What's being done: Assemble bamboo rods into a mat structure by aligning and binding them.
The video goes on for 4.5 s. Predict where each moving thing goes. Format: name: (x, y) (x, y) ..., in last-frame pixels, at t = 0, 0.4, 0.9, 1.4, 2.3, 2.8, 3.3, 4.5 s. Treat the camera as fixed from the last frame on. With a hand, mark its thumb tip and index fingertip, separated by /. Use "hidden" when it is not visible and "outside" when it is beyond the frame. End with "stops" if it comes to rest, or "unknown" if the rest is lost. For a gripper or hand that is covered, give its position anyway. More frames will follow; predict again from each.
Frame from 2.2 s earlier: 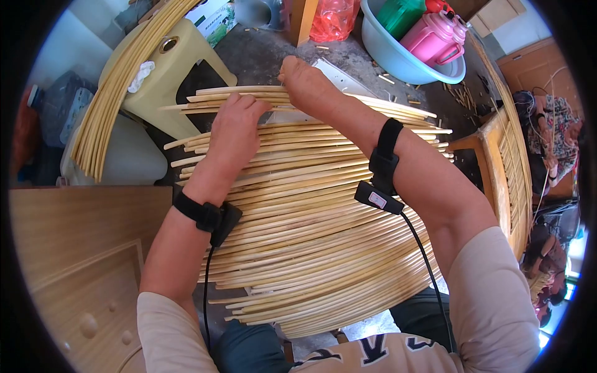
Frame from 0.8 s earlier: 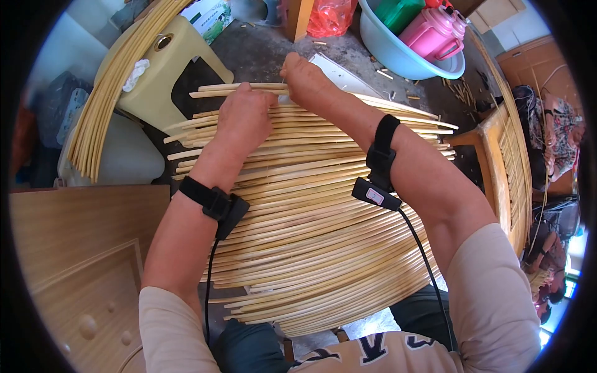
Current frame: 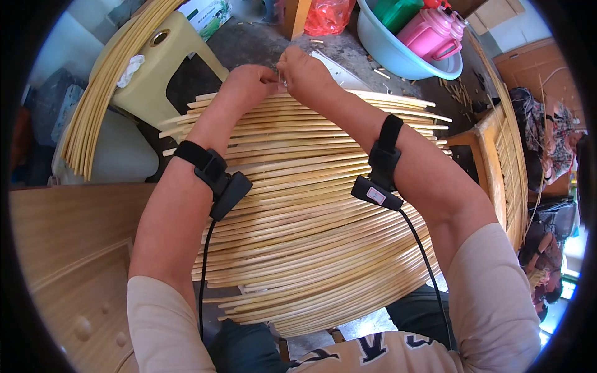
left hand: (278, 86)/(275, 81) (279, 82)/(275, 80) (270, 76)/(267, 70) (249, 151)/(258, 136) (258, 119)/(266, 113) (256, 105)/(269, 99) (254, 98)/(268, 93) (263, 163)/(265, 148)
right hand: (279, 70)/(287, 61) (284, 48)/(289, 64) (277, 68)/(283, 71) (279, 66)/(289, 70) (279, 66)/(288, 70) (279, 66)/(288, 70) (279, 66)/(289, 70) (287, 58)/(291, 65)

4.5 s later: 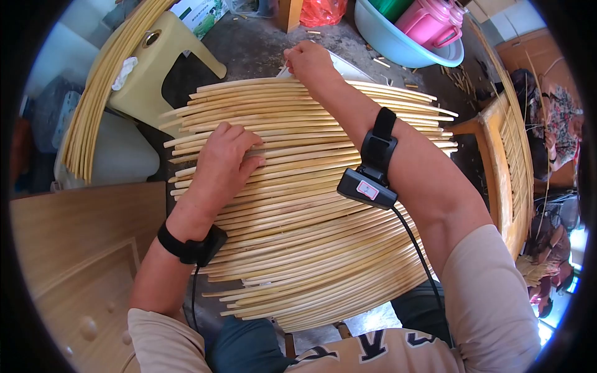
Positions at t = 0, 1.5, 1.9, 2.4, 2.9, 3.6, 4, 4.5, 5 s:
left hand: (258, 157)/(258, 142) (256, 149)/(262, 126) (256, 149)/(262, 125) (256, 148)/(264, 115) (255, 149)/(265, 107) (252, 149)/(267, 102) (254, 151)/(269, 100) (272, 122)/(274, 90) (269, 99)/(276, 85)

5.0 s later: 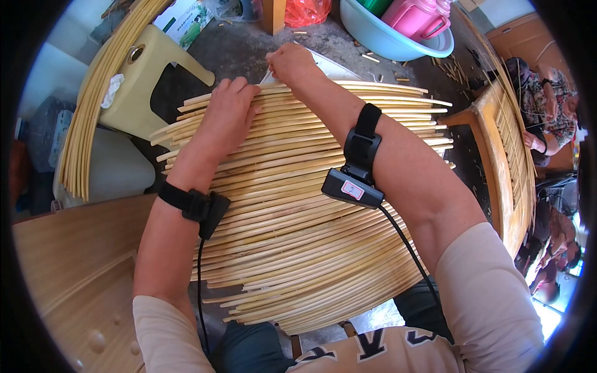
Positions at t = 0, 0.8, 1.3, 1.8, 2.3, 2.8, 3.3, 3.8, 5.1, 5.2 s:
left hand: (254, 106)/(259, 91) (268, 84)/(260, 81) (256, 72)/(255, 77) (263, 89)/(252, 90) (262, 90)/(256, 93) (258, 90)/(253, 88) (257, 91)/(253, 88) (256, 89)/(253, 85) (260, 91)/(257, 90) (260, 90)/(256, 90)
right hand: (262, 52)/(270, 64) (263, 57)/(268, 64) (263, 61)/(266, 68) (273, 92)/(277, 90) (265, 101)/(268, 98) (271, 84)/(272, 85) (265, 85)/(267, 84) stops

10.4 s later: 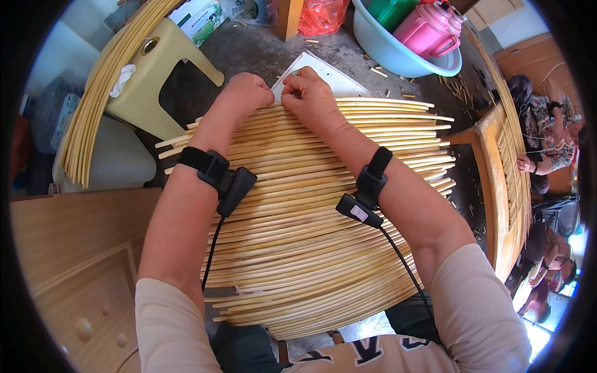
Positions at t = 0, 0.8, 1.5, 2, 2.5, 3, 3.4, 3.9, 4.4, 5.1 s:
mat of bamboo rods: (310, 211) (309, 210) (322, 207) (322, 207) (320, 210) (311, 209) (316, 211) stops
left hand: (271, 96)/(265, 97) (276, 97)/(272, 96) (177, 85)/(175, 55) (205, 322)/(192, 277) (243, 98)/(239, 83) (255, 109)/(249, 101) (260, 113)/(257, 104) (262, 114)/(260, 106) (280, 102)/(273, 96) (269, 107)/(272, 99)
right hand: (286, 94)/(287, 92) (286, 84)/(288, 85) (540, 70)/(510, 60) (569, 245)/(553, 249) (380, 124)/(375, 99) (313, 116)/(316, 88) (282, 104)/(288, 102) (280, 95)/(285, 95) (283, 95)/(287, 94) (286, 84)/(291, 85)

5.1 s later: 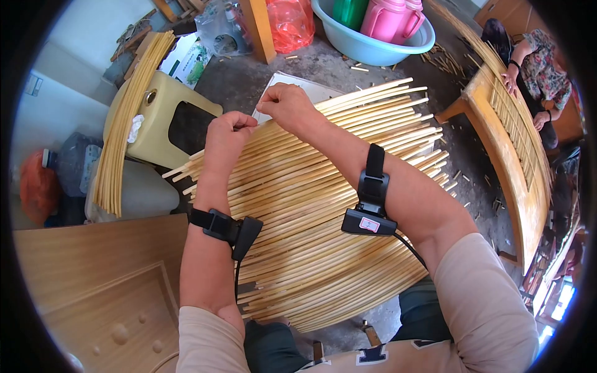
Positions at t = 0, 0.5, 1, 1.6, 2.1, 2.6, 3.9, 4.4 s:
mat of bamboo rods: (312, 206) (312, 206) (314, 207) (314, 206) (319, 205) (327, 207) (317, 197) (330, 190)
left hand: (251, 127)/(252, 121) (251, 128)/(251, 123) (255, 124)/(252, 116) (266, 158)/(247, 124) (254, 172)/(238, 139) (289, 126)/(279, 98) (303, 100)/(297, 97) (300, 95)/(294, 91)
right hand: (258, 107)/(264, 106) (258, 107)/(264, 106) (262, 102)/(263, 102) (309, 152)/(304, 118) (334, 168)/(329, 129) (331, 86)/(334, 86) (301, 88)/(306, 87) (296, 83)/(300, 81)

